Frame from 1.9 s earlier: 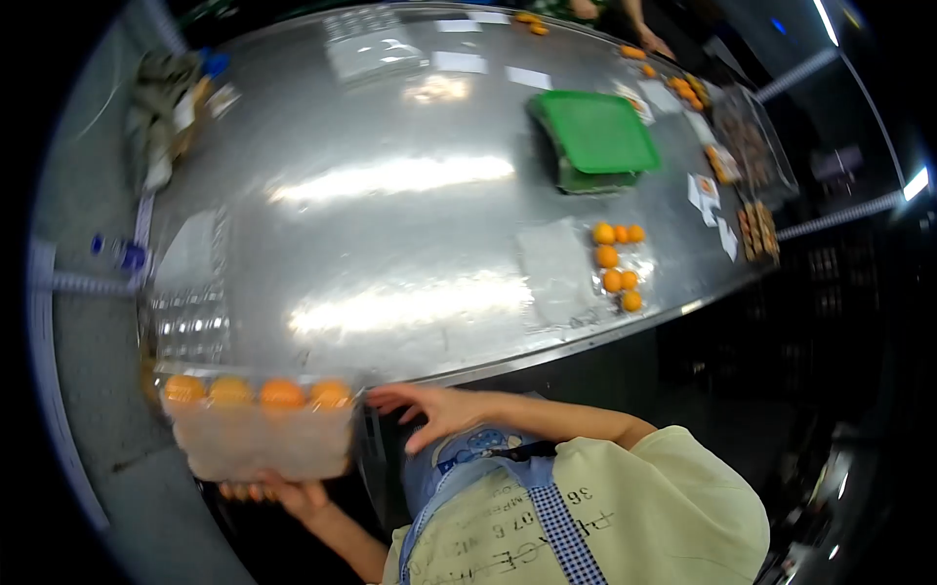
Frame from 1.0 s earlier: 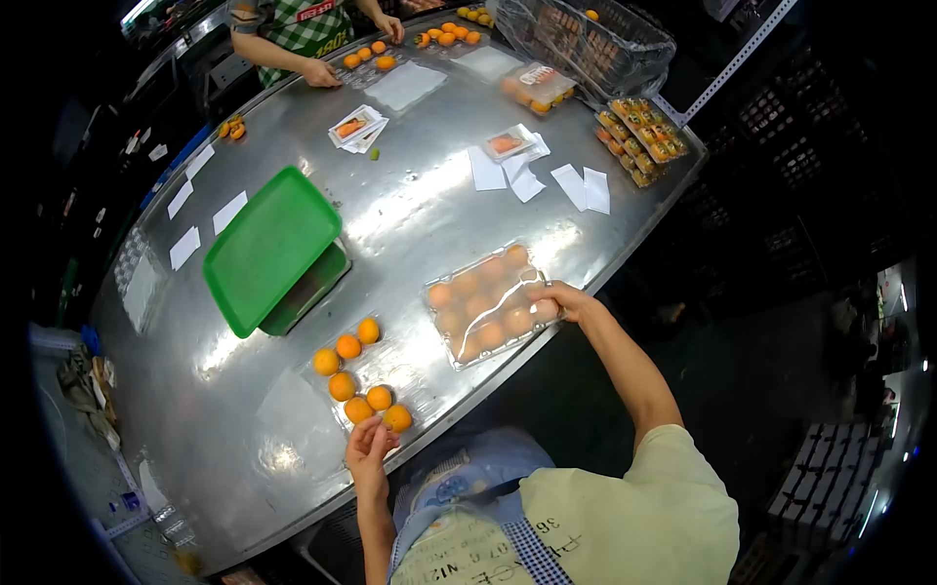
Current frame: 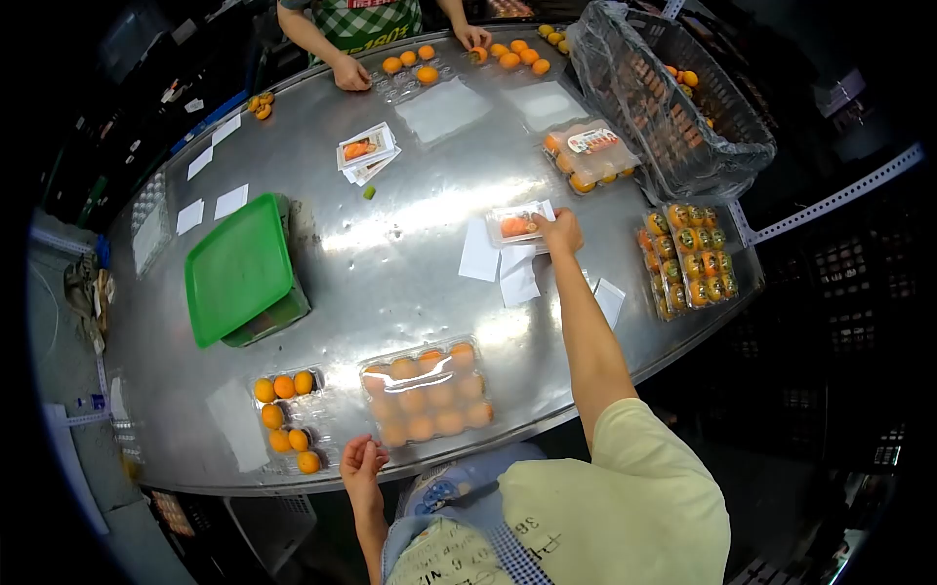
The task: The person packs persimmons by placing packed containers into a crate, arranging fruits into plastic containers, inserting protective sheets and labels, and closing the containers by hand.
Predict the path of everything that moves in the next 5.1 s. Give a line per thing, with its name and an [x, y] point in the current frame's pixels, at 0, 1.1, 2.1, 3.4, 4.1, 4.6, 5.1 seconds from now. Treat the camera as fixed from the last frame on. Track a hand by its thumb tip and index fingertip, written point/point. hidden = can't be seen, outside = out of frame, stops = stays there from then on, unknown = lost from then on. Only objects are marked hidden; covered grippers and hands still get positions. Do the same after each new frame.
persimmon picture sticker label: [520, 224] [410, 421] [399, 430] [440, 423] [414, 422] [417, 407] [415, 400]
white label backing paper: hidden hidden hidden [336, 498] [402, 472] [397, 460] [400, 451]
left hand: [370, 444]/[369, 436] [409, 406]/[404, 392] [373, 410]/[389, 425] [313, 451]/[306, 443] [401, 434]/[400, 434] [391, 420]/[391, 423] [391, 411]/[389, 415]
right hand: [534, 216]/[553, 215] [414, 399]/[409, 387] [399, 420]/[393, 416] [448, 412]/[452, 407] [436, 414]/[439, 412] [444, 394]/[449, 391] [441, 386]/[446, 382]

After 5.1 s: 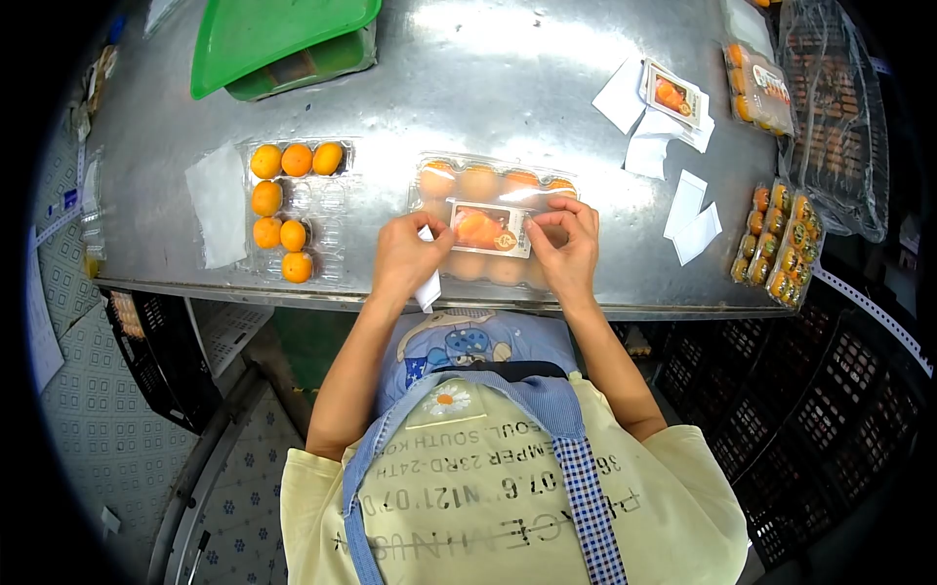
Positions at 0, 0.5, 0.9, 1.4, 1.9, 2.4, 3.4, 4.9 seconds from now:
clear clamshell of twelve persimmons: [493, 222] [496, 230] [510, 257] [492, 263] [236, 452] [170, 468] [114, 330] [110, 403]
persimmon picture sticker label: [489, 230] [492, 229] [492, 229] [491, 249] [266, 423] hidden hidden hidden
white label backing paper: [427, 284] [416, 282] [656, 203] [736, 168] stops
left hand: [447, 233]/[439, 236] [435, 229]/[404, 217] [459, 222]/[405, 178] [472, 267]/[408, 207] [261, 410]/[225, 385] [208, 447]/[190, 424] [140, 321]/[134, 320] [188, 291]/[173, 283]
right hand: [531, 226]/[539, 224] [548, 222]/[576, 195] [682, 227]/[672, 218] [548, 254]/[582, 215] [295, 416]/[269, 345] [207, 438]/[172, 406] [169, 294]/[169, 282] [379, 397]/[380, 388]

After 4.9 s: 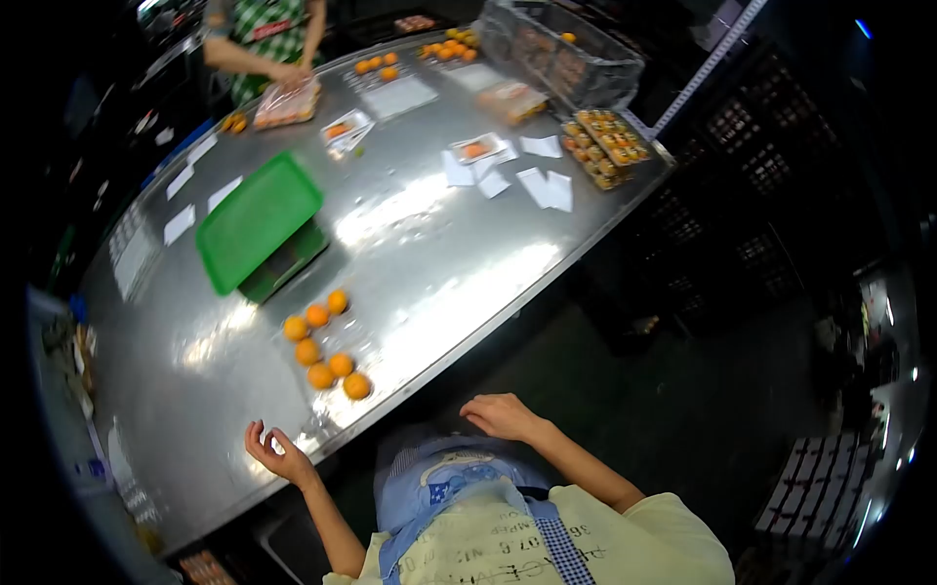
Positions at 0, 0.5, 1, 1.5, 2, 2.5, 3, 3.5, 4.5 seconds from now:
clear clamshell of twelve persimmons: [612, 137] [612, 137] [613, 132] [644, 118] [532, 206] [480, 228] [457, 227] [483, 232] [479, 249]
left hand: [273, 430]/[256, 422] [431, 286]/[433, 275] [495, 244]/[498, 236] [488, 251]/[490, 242] [485, 221]/[495, 225] [464, 234]/[446, 235] [441, 243]/[420, 243] [469, 207]/[456, 193] [427, 245]/[426, 245]
right hand: [471, 417]/[467, 412] [576, 232]/[584, 216] [605, 151]/[613, 131] [656, 116]/[651, 116] [575, 186]/[551, 190] [497, 208]/[488, 218] [476, 213]/[473, 219] [503, 280]/[490, 290] [500, 263]/[505, 271]

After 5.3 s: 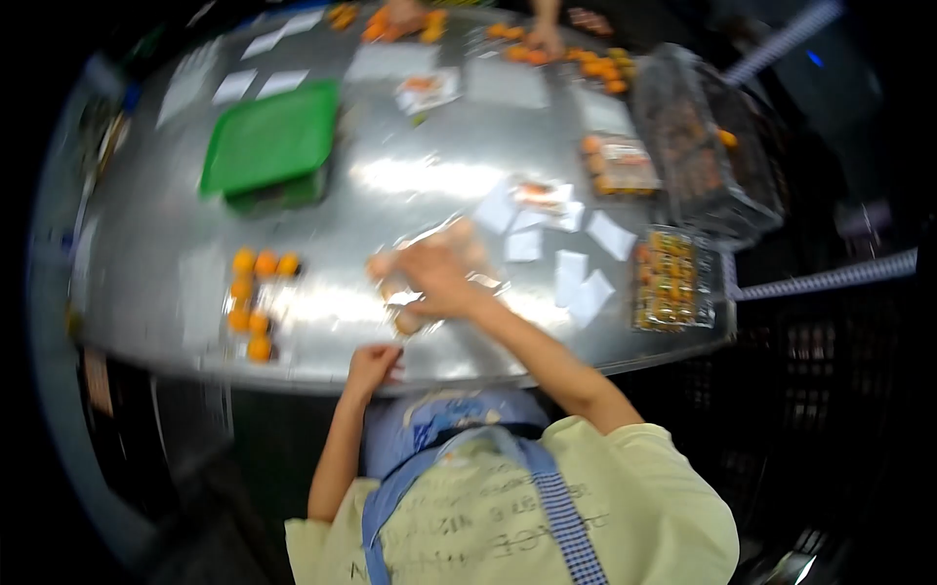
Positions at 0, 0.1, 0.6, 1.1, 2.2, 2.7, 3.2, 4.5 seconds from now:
clear clamshell of twelve persimmons: [435, 273] [430, 276] [428, 276] [429, 267] [451, 286] [453, 308] [469, 303] [448, 302]
left hand: [398, 349]/[401, 351] [391, 347]/[386, 334] [413, 338]/[393, 326] [392, 326]/[385, 317] [388, 336]/[375, 308] [396, 354]/[387, 334] [424, 350]/[416, 341] [229, 370]/[223, 368]
right hand: [407, 302]/[402, 265] [422, 326]/[401, 279] [413, 317]/[387, 303] [391, 318]/[382, 310] [490, 232]/[485, 227] [493, 191]/[491, 155] [520, 285]/[524, 260] [376, 300]/[372, 288]

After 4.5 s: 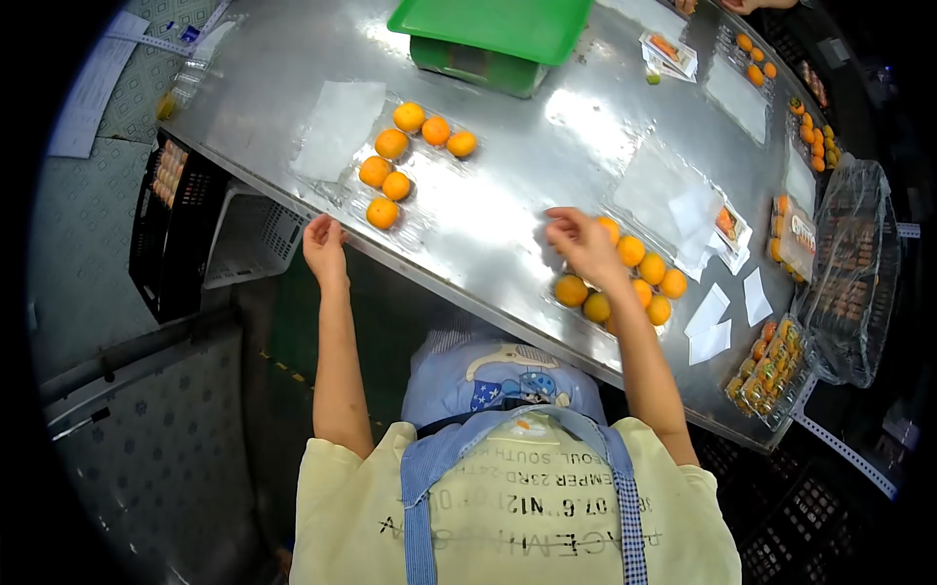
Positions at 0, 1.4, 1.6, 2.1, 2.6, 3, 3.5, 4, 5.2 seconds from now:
clear clamshell of twelve persimmons: [621, 278] [664, 323] stops
partly filled open clear clamshell: [414, 171] [433, 192] [439, 188] [483, 206] [557, 240] stops
white foam protective sheet: [338, 132] [354, 148] [356, 153] [414, 124] [615, 160] [617, 154] [605, 146] [597, 131] [601, 146]
yellow-orange persimmon: [410, 117] [410, 117] [410, 117] [500, 141] [616, 234] [613, 233] [613, 233] [613, 233] [622, 247]
orange persimmon: [391, 143] [391, 143] [391, 143] [466, 162] [589, 216] stops
left hand: [333, 220]/[327, 215] [322, 149]/[315, 142] [319, 153]/[316, 152] [368, 108]/[360, 105] [618, 118]/[627, 109] [554, 152]/[567, 130] [490, 210]/[493, 200] [490, 230]/[490, 223] [502, 213]/[498, 194]
right hand: [552, 234]/[550, 218] [636, 240]/[646, 240] [516, 194]/[520, 191] [518, 244]/[530, 242] [554, 285]/[551, 290] [537, 292]/[519, 296] [606, 173]/[606, 155] [638, 172]/[647, 157] [631, 258]/[626, 237]

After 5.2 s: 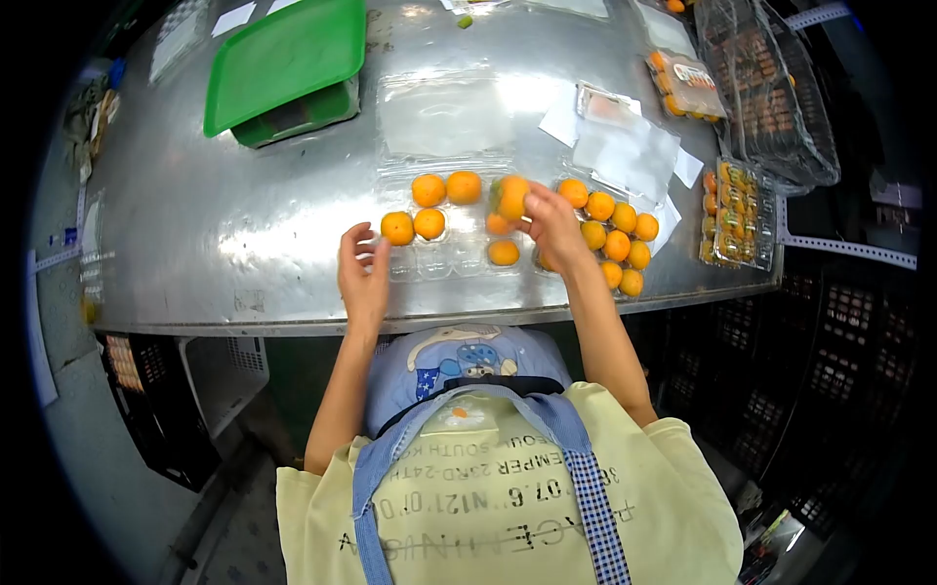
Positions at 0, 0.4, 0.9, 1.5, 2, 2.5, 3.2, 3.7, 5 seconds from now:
yellow-orange persimmon: [511, 197] [447, 243] [446, 241] [462, 234] [497, 182] [493, 180] [485, 176] stops
orange persimmon: [463, 187] [463, 187] [463, 187] [463, 187] [463, 187] [459, 188] [446, 233] [452, 241] [459, 231]
left hand: [381, 239]/[369, 224] [432, 249]/[443, 213] [460, 267]/[434, 226] [450, 253]/[440, 216] [387, 244]/[386, 233] [399, 246]/[398, 235] [421, 239]/[442, 218] [457, 261]/[440, 211] [434, 243]/[424, 217]
right hand: [522, 204]/[509, 185] [474, 258]/[467, 202] [457, 252]/[453, 230] [469, 252]/[467, 203] [505, 198]/[500, 165] [463, 201]/[453, 168] [450, 259]/[441, 200] [475, 236]/[466, 215] [464, 248]/[459, 200]

